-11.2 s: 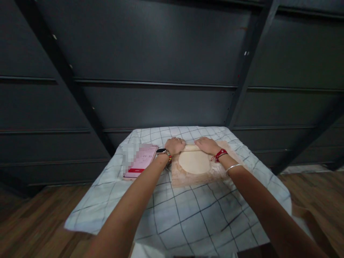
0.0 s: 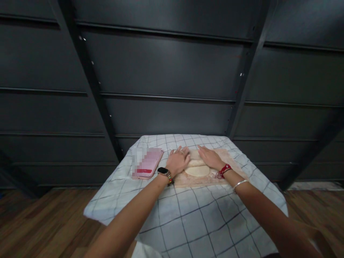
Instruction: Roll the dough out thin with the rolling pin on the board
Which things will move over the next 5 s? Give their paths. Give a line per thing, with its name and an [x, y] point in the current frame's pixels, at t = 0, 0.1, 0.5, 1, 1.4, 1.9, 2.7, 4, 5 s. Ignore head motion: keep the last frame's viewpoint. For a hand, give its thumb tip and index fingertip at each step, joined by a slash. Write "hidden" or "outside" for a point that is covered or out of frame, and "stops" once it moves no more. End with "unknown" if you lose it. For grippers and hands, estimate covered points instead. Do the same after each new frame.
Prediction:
wooden rolling pin: [196, 163] [195, 163] [194, 161] [195, 164] [196, 170] [195, 169] [195, 175] [194, 156] [198, 164]
left hand: [189, 156]/[190, 152] [189, 157]/[189, 153] [188, 154]/[189, 154] [187, 159]/[188, 158] [190, 172]/[188, 165] [191, 171]/[189, 163] [191, 179]/[191, 172] [187, 152]/[188, 149] [189, 171]/[189, 162]
right hand: [199, 152]/[197, 147] [199, 154]/[197, 149] [197, 154]/[193, 152] [200, 159]/[198, 156] [203, 173]/[201, 164] [201, 171]/[198, 164] [202, 180]/[198, 173] [200, 150]/[198, 146] [210, 170]/[206, 161]

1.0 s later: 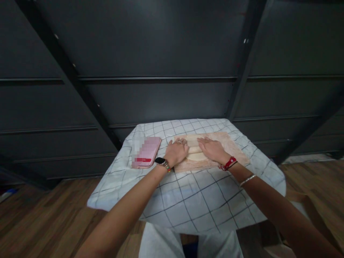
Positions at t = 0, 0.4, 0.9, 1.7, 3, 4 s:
wooden rolling pin: [194, 150] [195, 156] [195, 155] [195, 161] [193, 142] [197, 149]
left hand: [186, 146]/[187, 144] [189, 159]/[187, 151] [190, 157]/[188, 149] [191, 165]/[191, 158] [186, 138]/[186, 135] [189, 157]/[188, 148]
right hand: [200, 145]/[197, 141] [203, 158]/[201, 150] [201, 156]/[198, 149] [202, 165]/[198, 159] [199, 135]/[196, 131] [211, 154]/[205, 146]

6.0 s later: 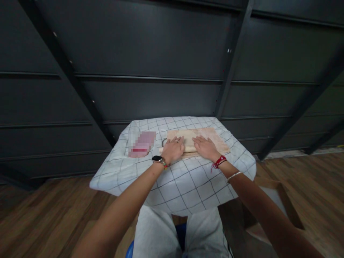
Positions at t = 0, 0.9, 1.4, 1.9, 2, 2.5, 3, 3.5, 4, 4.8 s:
wooden rolling pin: [190, 149] [185, 136] [182, 139] [182, 142] [181, 144] [183, 142] [183, 143] [180, 147] [185, 142] [179, 148]
left hand: [183, 145]/[183, 138] [177, 131]/[176, 128] [176, 133]/[178, 132] [174, 137]/[177, 136] [173, 138]/[176, 137] [174, 133]/[174, 133] [174, 135]/[175, 136] [171, 138]/[172, 139] [177, 133]/[175, 132] unknown
right hand: [195, 143]/[193, 139] [191, 140]/[190, 136] [188, 131]/[187, 132] [191, 140]/[191, 139] [189, 143]/[190, 140] [188, 139]/[189, 136] [190, 140]/[189, 137] [186, 151]/[187, 144] [190, 137]/[190, 134] [186, 155]/[187, 146]

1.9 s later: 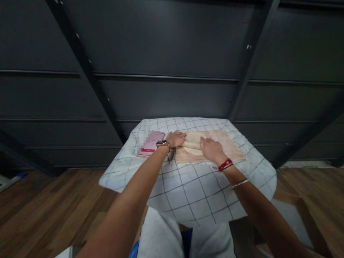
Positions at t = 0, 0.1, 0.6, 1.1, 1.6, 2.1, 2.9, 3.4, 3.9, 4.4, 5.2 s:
wooden rolling pin: [192, 145] [191, 147] [193, 145] [192, 145] [189, 149] [195, 144] [189, 151] [190, 153] [194, 139] [194, 144] [190, 147]
right hand: [202, 143]/[202, 142] [200, 147]/[201, 143] [199, 142]/[200, 139] [201, 143]/[200, 140] [196, 155]/[198, 148] [201, 140]/[201, 137] [196, 159]/[198, 150] [197, 159]/[195, 148] [206, 144]/[201, 140] [197, 141]/[196, 139] [195, 149]/[192, 146]

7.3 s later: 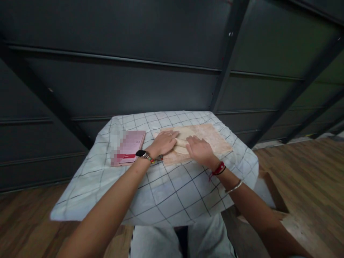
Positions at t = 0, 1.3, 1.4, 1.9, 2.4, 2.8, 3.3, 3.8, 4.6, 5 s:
wooden rolling pin: [181, 143] [180, 137] [182, 137] [178, 139] [176, 143] [173, 144] [175, 142] [183, 140] [176, 143] [174, 145]
left hand: [175, 139]/[178, 134] [176, 129]/[177, 130] [177, 130]/[181, 129] [179, 130]/[180, 125] [174, 134]/[177, 130] [170, 136]/[174, 132] [172, 132]/[174, 128] [181, 128]/[182, 128] [171, 135]/[175, 133] [167, 137]/[171, 134]
right hand: [187, 146]/[186, 140] [187, 137]/[186, 138] [186, 134]/[186, 137] [183, 140]/[185, 139] [181, 149]/[179, 140] [181, 155]/[174, 145] [185, 148]/[174, 143] [188, 146]/[184, 137] [185, 156]/[180, 145] [181, 163]/[175, 152]

